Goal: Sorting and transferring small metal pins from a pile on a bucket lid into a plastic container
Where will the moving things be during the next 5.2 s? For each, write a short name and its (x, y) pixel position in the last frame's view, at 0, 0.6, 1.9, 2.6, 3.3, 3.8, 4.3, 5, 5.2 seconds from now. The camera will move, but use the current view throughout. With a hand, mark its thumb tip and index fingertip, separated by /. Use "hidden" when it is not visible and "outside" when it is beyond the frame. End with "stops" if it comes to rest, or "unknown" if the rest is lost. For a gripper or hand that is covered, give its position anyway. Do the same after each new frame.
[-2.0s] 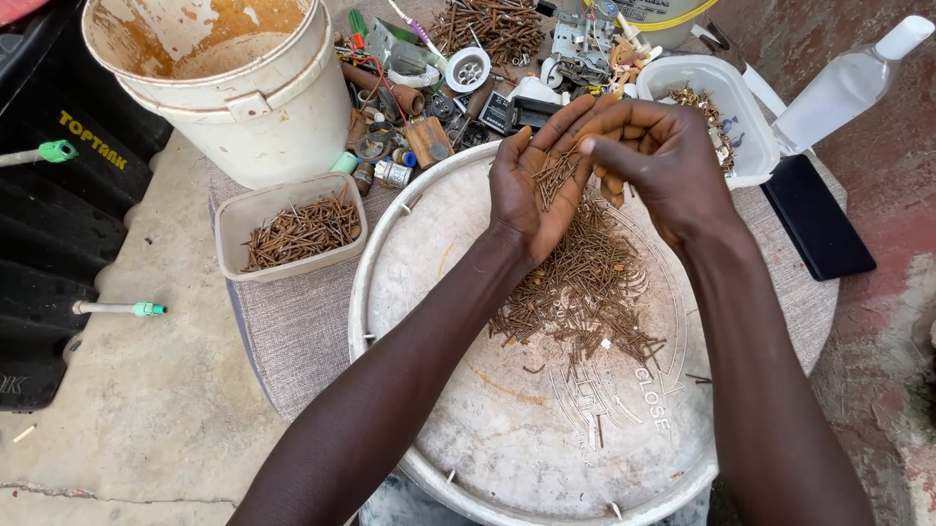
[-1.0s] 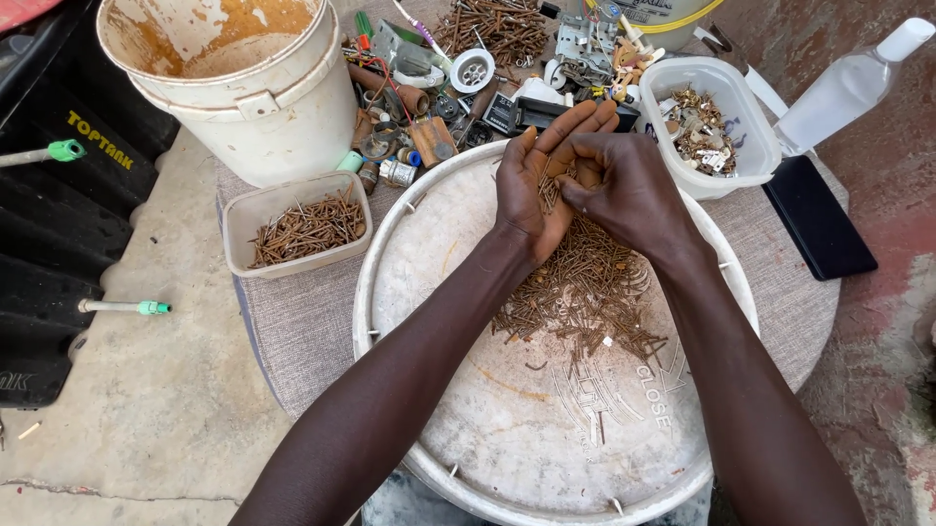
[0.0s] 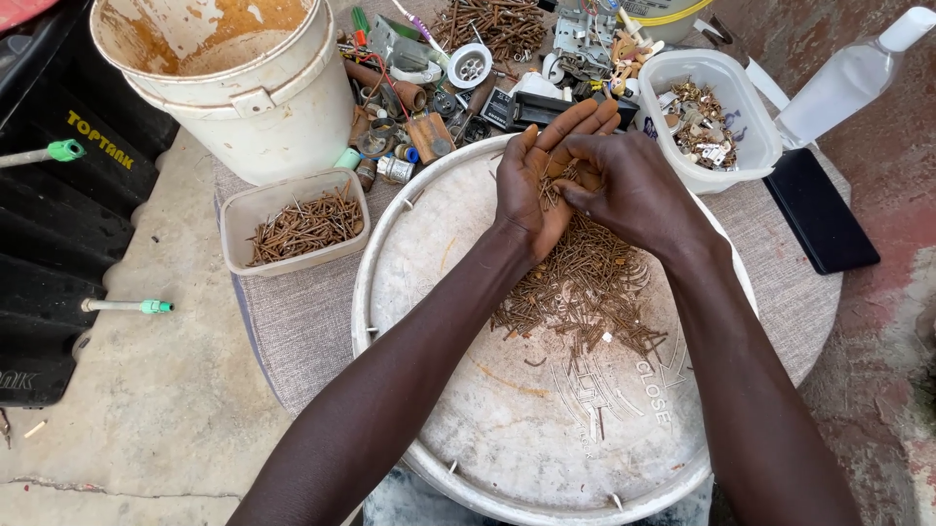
handful of small rusty pins: (548, 190) (551, 192) (558, 170) (557, 171) (555, 168) (557, 170) (547, 183) stops
right hand: (565, 188)/(553, 179) (560, 187)/(561, 186) (613, 113)/(621, 118) (580, 149)/(580, 151) (625, 114)/(642, 119) (609, 103)/(630, 140) (552, 178)/(544, 166) (546, 167)/(544, 152) (555, 172)/(548, 161)

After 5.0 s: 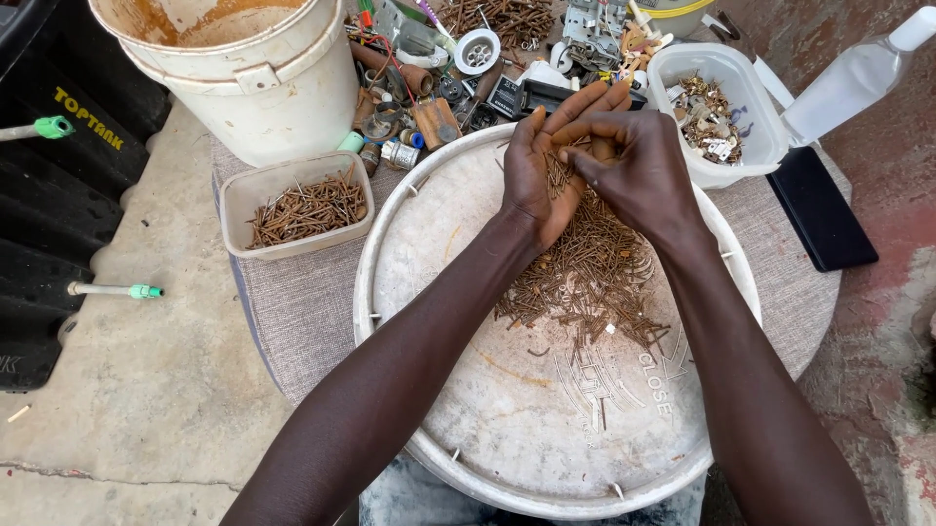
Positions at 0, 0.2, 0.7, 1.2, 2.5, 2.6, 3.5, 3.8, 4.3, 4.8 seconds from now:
left hand: (540, 103)/(605, 85) (544, 102)/(609, 84) (543, 103)/(604, 86) (542, 105)/(605, 86) (542, 106)/(598, 84) (537, 107)/(592, 88) (536, 103)/(597, 85) (538, 105)/(598, 87) (533, 103)/(584, 88) (512, 104)/(554, 94)
right hand: (555, 155)/(553, 140) (562, 161)/(556, 149) (564, 161)/(559, 149) (563, 167)/(568, 172) (573, 144)/(572, 146) (573, 138)/(573, 121) (560, 153)/(549, 142) (556, 164)/(559, 163) (593, 113)/(591, 121) (371, 113)/(422, 131)

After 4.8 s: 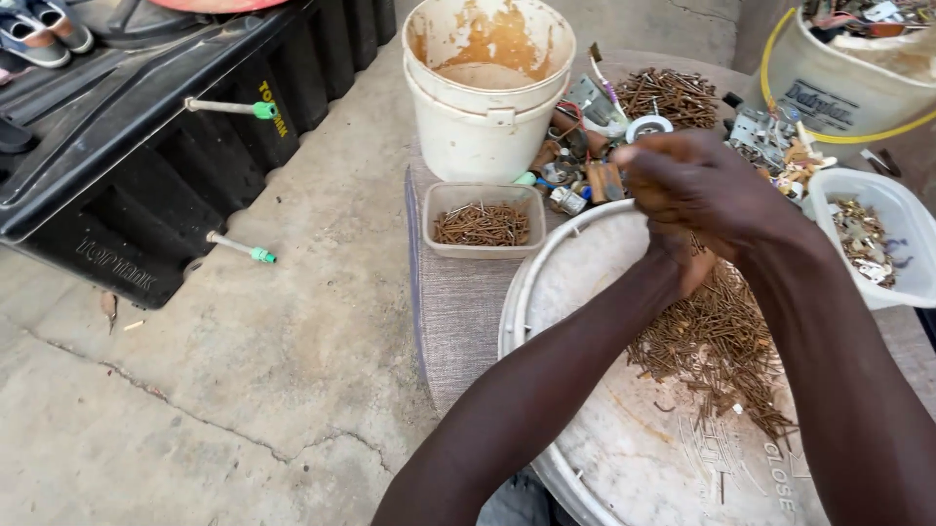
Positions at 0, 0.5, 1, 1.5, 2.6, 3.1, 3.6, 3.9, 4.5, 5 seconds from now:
handful of small rusty pins: (698, 244) (698, 220) (702, 212) (698, 221) (715, 232) (726, 207) (708, 201) (713, 210) (716, 210) (724, 231)
left hand: (674, 178)/(718, 178) (680, 164)/(736, 163) (686, 158)/(741, 136) (683, 166)/(749, 149) (727, 183)/(783, 166) (725, 164)/(770, 147) (707, 161)/(744, 139) (714, 167)/(754, 148) (712, 168)/(755, 151) (723, 185)/(775, 177)
right hand: (611, 157)/(653, 179) (486, 178)/(464, 195) (733, 177)/(724, 171) (734, 207)/(721, 193) (757, 194)/(756, 195) (770, 230)/(746, 225) (738, 223)/(729, 203) (715, 227)/(729, 223) (796, 208)/(783, 216) (779, 196)/(780, 206)

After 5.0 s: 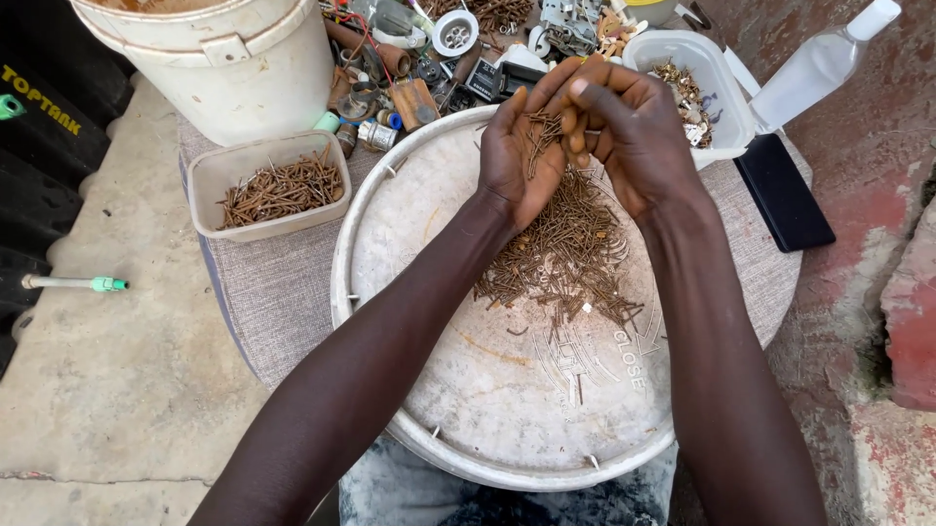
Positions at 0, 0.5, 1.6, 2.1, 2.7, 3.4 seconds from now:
handful of small rusty pins: (543, 137) (540, 137) (536, 145) (542, 147) (511, 116) hidden
left hand: (525, 86)/(577, 64) (522, 85)/(570, 59) (518, 84)/(575, 60) (520, 84)/(579, 61) (475, 58)/(531, 14) outside
right hand: (564, 89)/(566, 100) (580, 131)/(576, 128) (563, 135)/(549, 133) (567, 136)/(564, 140) (603, 85)/(605, 84) (582, 112)/(582, 105)

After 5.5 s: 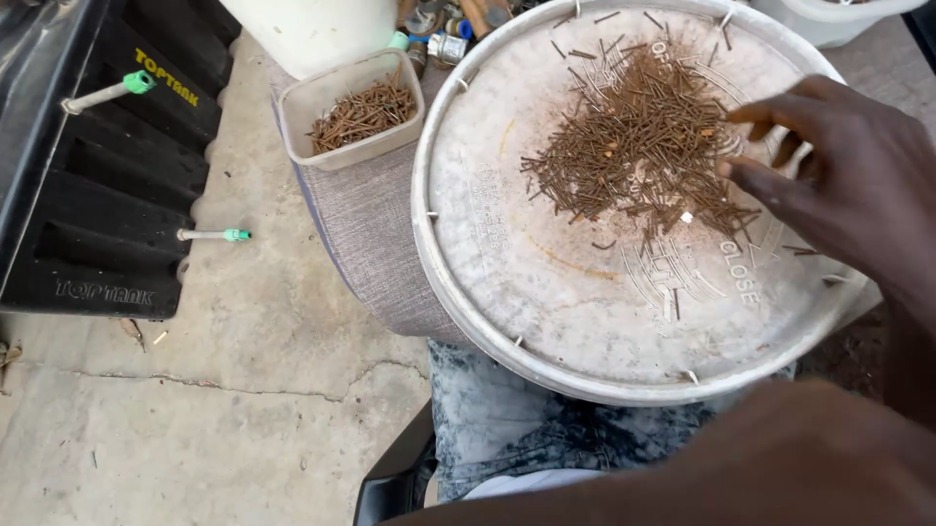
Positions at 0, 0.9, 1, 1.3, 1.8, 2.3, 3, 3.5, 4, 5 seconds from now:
handful of small rusty pins: hidden hidden hidden hidden hidden hidden (694, 37) (634, 50) (653, 47) (644, 57)
left hand: (888, 481)/(886, 497) outside outside outside outside outside (639, 1)/outside outside outside outside
right hand: (730, 166)/(733, 123) (684, 142)/(687, 115) (655, 186)/(669, 90) (644, 156)/(648, 128) (697, 127)/(685, 126) (671, 177)/(669, 141) (681, 53)/(681, 34) (648, 75)/(660, 1) (696, 18)/(684, 10) (670, 59)/(668, 40)

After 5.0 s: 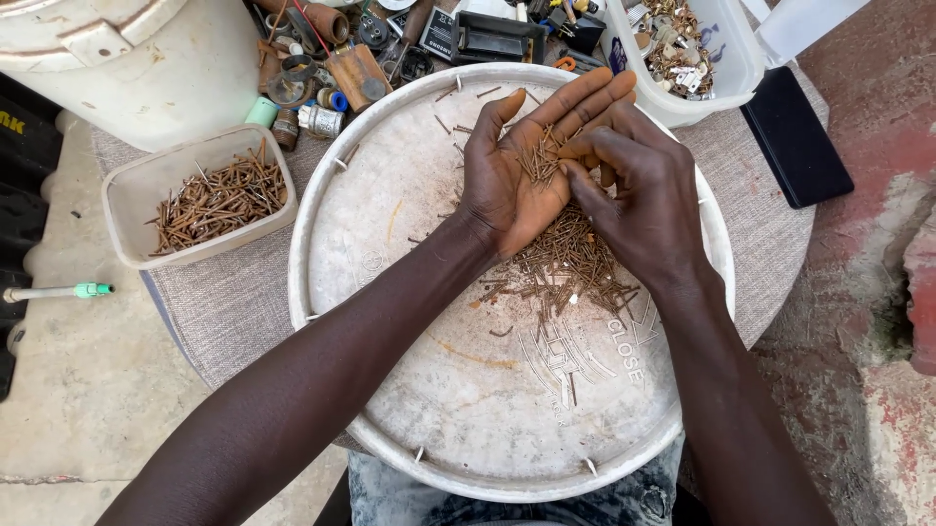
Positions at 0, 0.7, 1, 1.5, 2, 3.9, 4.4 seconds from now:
handful of small rusty pins: (538, 158) (560, 157) (549, 159) (547, 160) (543, 147) hidden hidden
left hand: (523, 93)/(608, 72) (527, 90)/(620, 73) (522, 84)/(618, 68) (521, 83)/(617, 68) (507, 72)/(605, 49) outside (333, 0)/outside
right hand: (563, 165)/(559, 149) (614, 112)/(607, 127) (579, 164)/(584, 177) (573, 158)/(580, 166) (564, 162)/(565, 160) (609, 124)/(607, 85) (594, 307)/(601, 217)

